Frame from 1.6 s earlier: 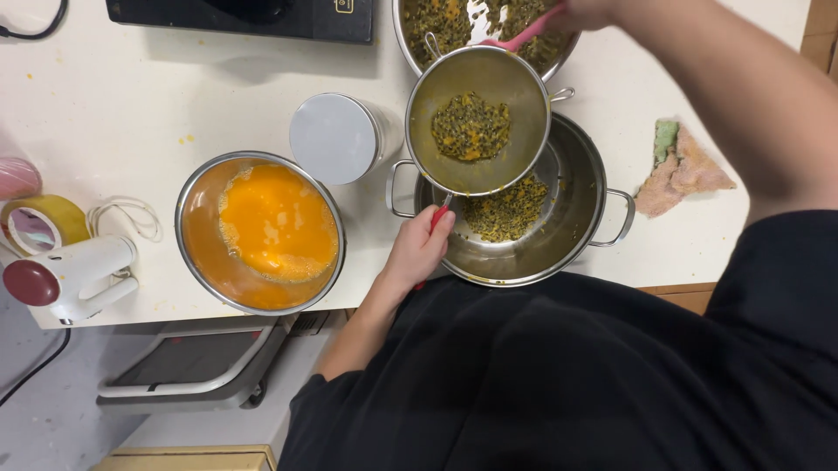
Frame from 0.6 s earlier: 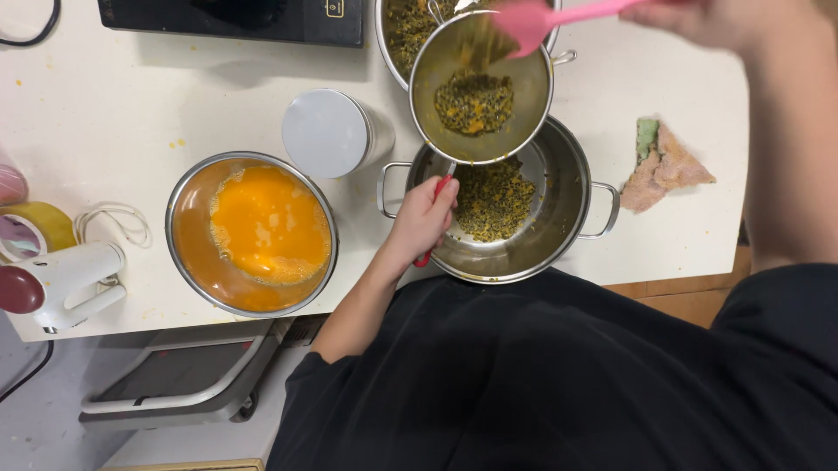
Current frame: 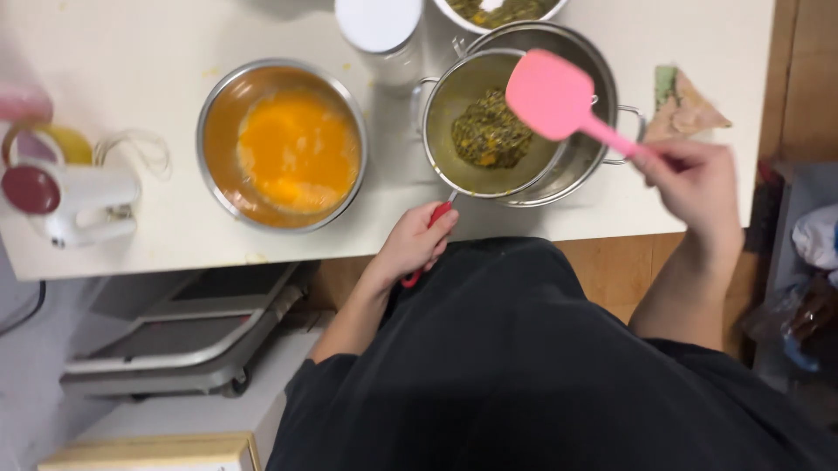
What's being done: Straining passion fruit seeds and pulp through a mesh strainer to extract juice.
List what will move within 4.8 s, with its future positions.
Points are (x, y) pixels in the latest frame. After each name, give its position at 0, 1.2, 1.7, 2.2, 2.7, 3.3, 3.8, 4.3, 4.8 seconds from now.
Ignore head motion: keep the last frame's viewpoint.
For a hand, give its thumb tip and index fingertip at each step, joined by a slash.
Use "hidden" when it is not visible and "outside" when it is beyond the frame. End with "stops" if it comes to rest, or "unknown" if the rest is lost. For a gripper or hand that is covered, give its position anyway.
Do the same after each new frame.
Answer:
mesh strainer with red handle: (495, 126) (204, 139) (220, 134) (184, 142) stops
pink silicone spatula: (592, 123) (282, 151) (295, 152) (296, 150) stops
steel bowl of orange juice: (283, 145) (283, 145) (283, 145) (283, 145) (289, 144) (313, 144) (373, 171) (379, 183) (330, 165)
white digital kitchen scale: hidden hidden hidden hidden hidden hidden (238, 179) (202, 155) (128, 153)
left hand: (454, 212)/(447, 230) (267, 194)/(280, 198) (279, 206)/(263, 174) (235, 198)/(187, 172) (240, 201)/(213, 175) (226, 198)/(242, 181) (308, 205)/(287, 168) (268, 158)/(249, 121) (263, 230)/(250, 206)
right hand: (637, 152)/(641, 154) (323, 184)/(333, 166) (334, 185)/(343, 166) (333, 198)/(332, 166) (401, 166)/(385, 155) (351, 196)/(354, 181) (402, 241)/(405, 220) (415, 246)/(419, 230) (376, 215)/(384, 200)

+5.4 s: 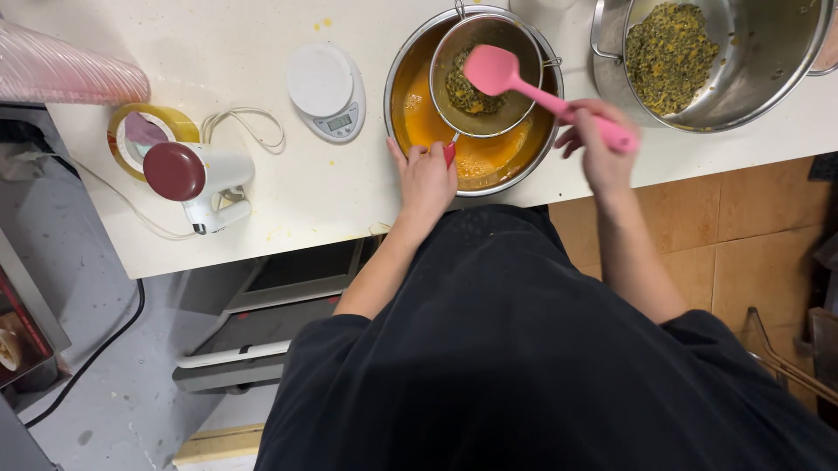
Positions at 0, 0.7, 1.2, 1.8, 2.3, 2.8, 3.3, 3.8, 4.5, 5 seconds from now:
mesh strainer with red handle: (486, 79) (493, 70) (487, 78) (483, 76) (478, 73) (463, 65) (471, 67) (484, 73) (486, 77) (477, 78)
pink silicone spatula: (540, 96) (533, 101) (545, 103) (529, 93) (534, 97) (522, 89) (549, 106) (522, 87) (534, 101) (538, 83)
left hand: (452, 162)/(442, 149) (459, 166)/(448, 156) (449, 173)/(440, 163) (447, 172)/(437, 163) (442, 171)/(434, 160) stops
right hand: (583, 114)/(572, 110) (581, 103)/(569, 107) (574, 87)/(565, 95) (558, 103)/(556, 105) (563, 88)/(554, 97) (556, 100)/(551, 103) (576, 114)/(566, 115) (551, 97)/(545, 100) (561, 88)/(554, 95) (560, 86)/(553, 86)

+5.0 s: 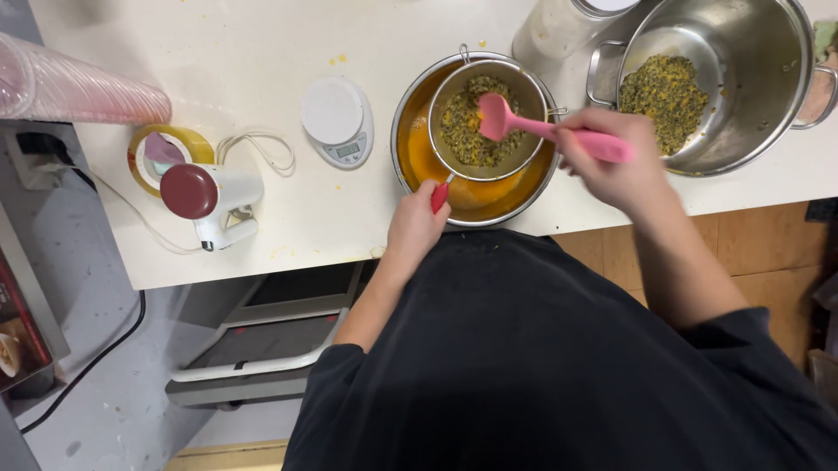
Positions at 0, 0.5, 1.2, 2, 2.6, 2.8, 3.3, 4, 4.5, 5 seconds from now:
mesh strainer with red handle: (487, 123) (489, 125) (476, 126) (474, 129) (474, 122) (487, 129) (488, 123) (468, 130) (462, 121) (470, 118)
pink silicone spatula: (543, 130) (532, 151) (531, 137) (513, 177) (533, 134) (521, 143) (529, 149) (547, 143) (522, 144) (515, 140)
left hand: (445, 198)/(438, 190) (446, 203)/(438, 195) (436, 209)/(430, 194) (436, 206)/(430, 195) (438, 204)/(433, 189) (443, 206)/(438, 192) (443, 204)/(437, 184) (426, 207)/(422, 189) (424, 205)/(417, 186) (433, 202)/(427, 181)
right hand: (564, 132)/(558, 131) (552, 153)/(548, 154) (551, 145)/(545, 147) (529, 202)/(523, 190) (546, 147)/(544, 149) (537, 147)/(533, 148) (546, 148)/(536, 150) (559, 164)/(553, 148) (546, 152)/(536, 147) (529, 140)/(528, 141)

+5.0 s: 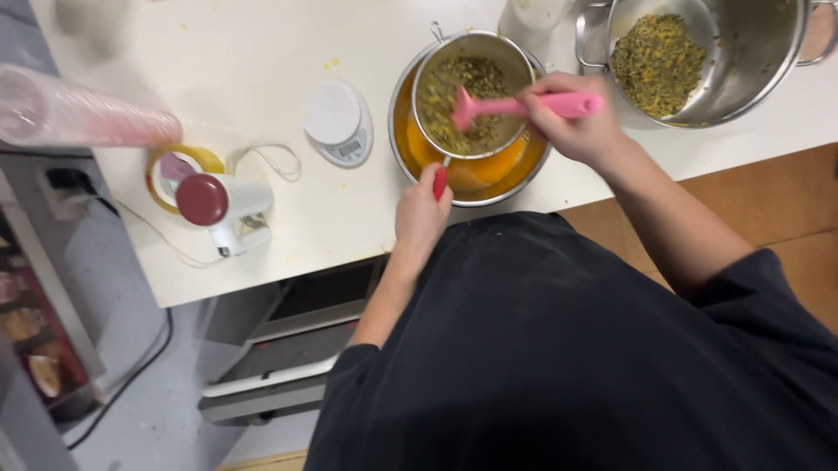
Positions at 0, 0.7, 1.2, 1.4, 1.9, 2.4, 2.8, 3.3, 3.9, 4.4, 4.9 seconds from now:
mesh strainer with red handle: (473, 99) (471, 104) (470, 108) (474, 103) (485, 110) (479, 108) (474, 104) (481, 104) (471, 111) (467, 114) (484, 113)
pink silicone spatula: (519, 107) (537, 107) (532, 142) (518, 111) (538, 130) (533, 106) (540, 105) (525, 105) (507, 135) (529, 129) (472, 135)
right hand: (532, 104)/(532, 108) (554, 102)/(549, 103) (552, 149)/(547, 144) (540, 125)/(538, 122) (557, 122)/(550, 125) (549, 109)/(544, 108) (558, 112)/(553, 113) (537, 109)/(533, 112) (527, 162)/(519, 148) (551, 143)/(544, 133) (498, 164)/(485, 159)

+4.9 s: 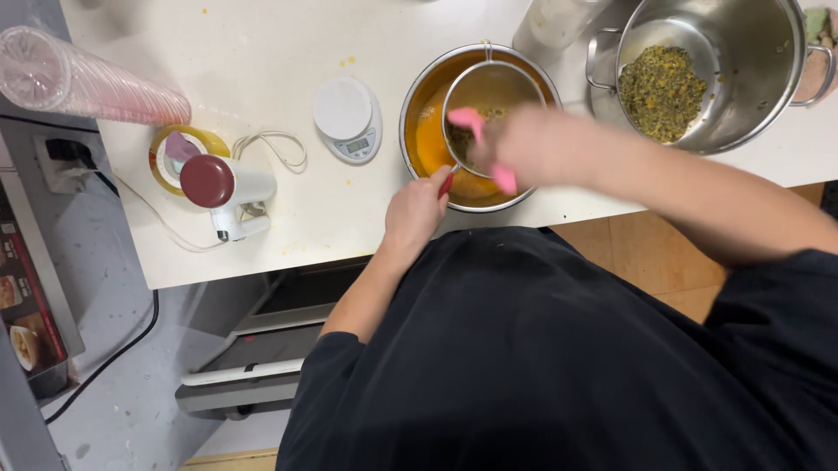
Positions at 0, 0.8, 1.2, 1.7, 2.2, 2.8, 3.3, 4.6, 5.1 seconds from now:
mesh strainer with red handle: (492, 120) (484, 110) (477, 112) (481, 115) (487, 115) (487, 115) (489, 109) (483, 118) (490, 118)
pink silicone spatula: (481, 139) (540, 125) (530, 108) (523, 113) (518, 117) (522, 128) (536, 133) (533, 115) (526, 131)
right hand: (503, 169)/(491, 164) (559, 116)/(550, 121) (542, 111)/(537, 112) (535, 118)/(532, 121) (538, 114)/(533, 120) (536, 141)/(531, 135) (552, 122)/(544, 129) (544, 121)/(540, 122) (544, 124)/(536, 130)

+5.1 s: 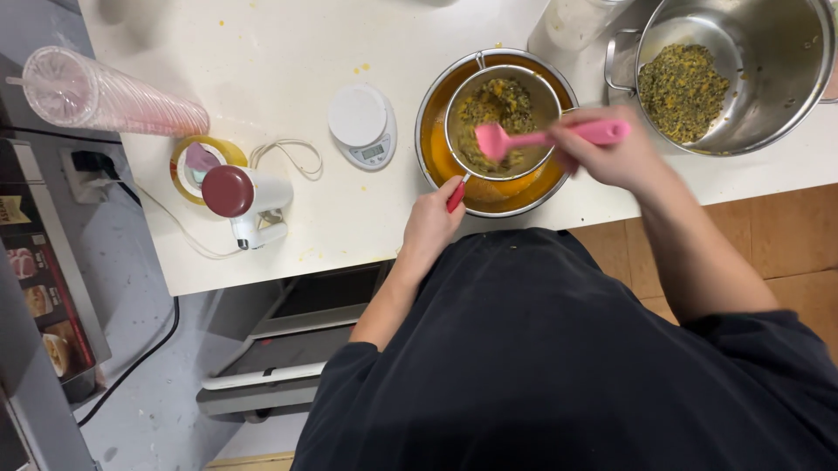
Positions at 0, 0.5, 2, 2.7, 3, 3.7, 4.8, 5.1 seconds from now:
mesh strainer with red handle: (503, 124) (498, 130) (498, 107) (495, 108) (504, 115) stops
pink silicone spatula: (541, 137) (544, 123) (597, 113) (568, 126) (566, 121) (532, 114) (567, 182) (594, 207)
left hand: (459, 200)/(458, 177) (455, 201)/(455, 179) (452, 187)/(453, 161) (447, 185)/(448, 158) (452, 190)/(454, 162) stops
right hand: (559, 131)/(551, 136) (548, 125)/(545, 126) (625, 111)/(610, 114) (594, 113)/(579, 116) (582, 106)/(572, 107) (551, 128)/(545, 123) (611, 230)/(583, 202) (658, 257)/(600, 229)

